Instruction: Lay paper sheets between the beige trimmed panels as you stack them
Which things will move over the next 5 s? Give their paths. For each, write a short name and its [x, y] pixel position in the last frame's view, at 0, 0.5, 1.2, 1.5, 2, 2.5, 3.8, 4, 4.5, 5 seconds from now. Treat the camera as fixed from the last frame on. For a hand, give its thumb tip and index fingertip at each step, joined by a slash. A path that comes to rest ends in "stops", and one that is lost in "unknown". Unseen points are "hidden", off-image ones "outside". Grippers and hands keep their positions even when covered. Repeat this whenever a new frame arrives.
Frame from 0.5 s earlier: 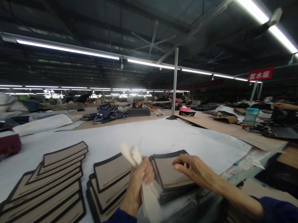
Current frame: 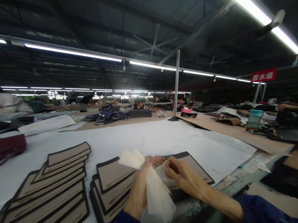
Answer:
bundle of white paper sheets: [150, 180] [142, 172] [158, 167] [161, 168] [165, 169] [169, 172] stops
translucent white paper sheet: [161, 170] [161, 163] [182, 172] [185, 174] [187, 178] [191, 178] [190, 180] [188, 180] [187, 181] [186, 182]
left hand: [152, 157]/[156, 158] [151, 160]/[148, 158] [165, 171]/[163, 176] [167, 174]/[167, 176] [169, 179]/[167, 182] [169, 181]/[167, 184] [168, 181]/[164, 175] stops
right hand: [166, 167]/[170, 172] [173, 155]/[171, 157] [199, 161]/[198, 160] [201, 163]/[200, 165] [204, 168]/[203, 170] [203, 168]/[202, 170] [205, 166]/[201, 159] [205, 177]/[200, 162] [198, 172]/[196, 162] [198, 175]/[195, 163]

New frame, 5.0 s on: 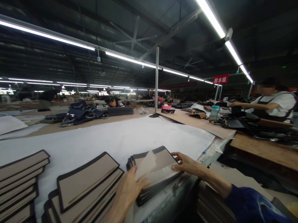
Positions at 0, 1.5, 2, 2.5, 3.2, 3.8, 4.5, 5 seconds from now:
bundle of white paper sheets: [145, 167] [130, 163] [128, 162] [128, 163] [129, 168] [129, 166] [126, 163] [133, 166]
beige panel with black trim: [88, 179] [88, 179] [123, 160] [150, 145] [155, 166] stops
translucent white paper sheet: [161, 175] [153, 179] [153, 179] [153, 179] hidden hidden hidden hidden
translucent white paper sheet: hidden hidden hidden hidden hidden [136, 158] [147, 159] [160, 169]
left hand: [144, 178]/[141, 174] [139, 164]/[135, 172] [137, 164]/[133, 172] [139, 164]/[135, 174] [143, 169]/[139, 172] [140, 168]/[139, 174] [135, 164]/[132, 173] unknown
right hand: [172, 166]/[170, 155] [122, 154]/[120, 153] unknown

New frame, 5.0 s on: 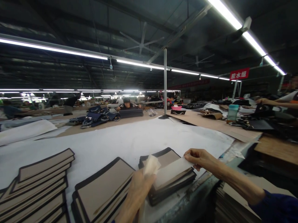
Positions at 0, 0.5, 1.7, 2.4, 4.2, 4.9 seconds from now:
bundle of white paper sheets: [145, 166] [152, 170] [156, 172] [155, 171] [155, 176] [138, 168]
beige panel with black trim: [103, 188] [103, 188] [103, 188] [103, 188] [109, 172] [171, 165]
right hand: [183, 155]/[186, 159] [184, 161]/[185, 164] [183, 164]/[183, 161] [184, 165]/[178, 164] [126, 151]/[128, 151] [178, 152]/[180, 150]

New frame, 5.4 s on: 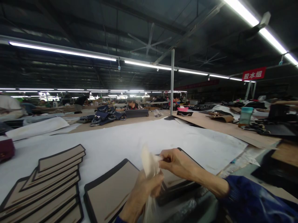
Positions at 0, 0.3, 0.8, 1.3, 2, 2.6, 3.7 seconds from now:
bundle of white paper sheets: [150, 167] [150, 166] [152, 166] [146, 162] [155, 167] [163, 171] [164, 171]
translucent white paper sheet: [157, 160] [158, 159] [164, 159] [164, 161] [181, 166] [185, 171] [189, 174]
left hand: [164, 173]/[162, 178] [161, 169]/[162, 181] [164, 171]/[161, 176] [156, 164]/[156, 175] unknown
right hand: [157, 165]/[162, 168] [159, 164]/[166, 165] [163, 168]/[169, 164] [172, 150]/[177, 158] [194, 155]/[195, 156] [197, 162]/[195, 155] [199, 169]/[196, 160]

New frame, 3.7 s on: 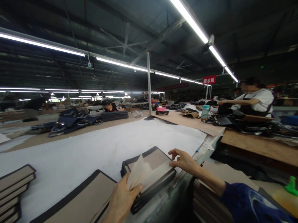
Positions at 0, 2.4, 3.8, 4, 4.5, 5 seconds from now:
bundle of white paper sheets: [138, 174] [129, 176] [116, 169] [126, 175] [130, 180] [116, 183]
beige panel with black trim: [81, 203] [81, 203] [81, 203] [81, 203] [77, 215] [112, 158]
translucent white paper sheet: [157, 173] [146, 179] [126, 193] stops
left hand: [139, 182]/[138, 175] [134, 181]/[134, 181] [127, 173]/[123, 183] [138, 191]/[133, 196] [139, 207]/[135, 204] [126, 209]/[130, 205]
right hand: [171, 163]/[169, 155] [144, 197]/[139, 190] [139, 163]/[136, 163] [119, 165]/[116, 164] [98, 190]/[105, 179] [125, 141]/[125, 141]

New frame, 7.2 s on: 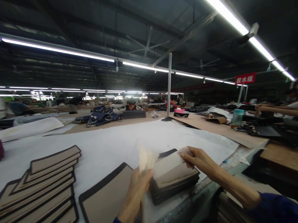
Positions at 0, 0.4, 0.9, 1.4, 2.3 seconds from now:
bundle of white paper sheets: [147, 161] [156, 168] stops
translucent white paper sheet: [169, 163] [176, 172] [176, 173] [176, 174] [178, 175]
left hand: [155, 168]/[149, 175] [158, 177]/[157, 180] [158, 178]/[156, 182] [159, 179]/[156, 180] [160, 179]/[160, 175]
right hand: [180, 153]/[184, 159] [189, 160]/[190, 162] [189, 163]/[189, 164] [192, 165]/[189, 161] [193, 158]/[189, 157]

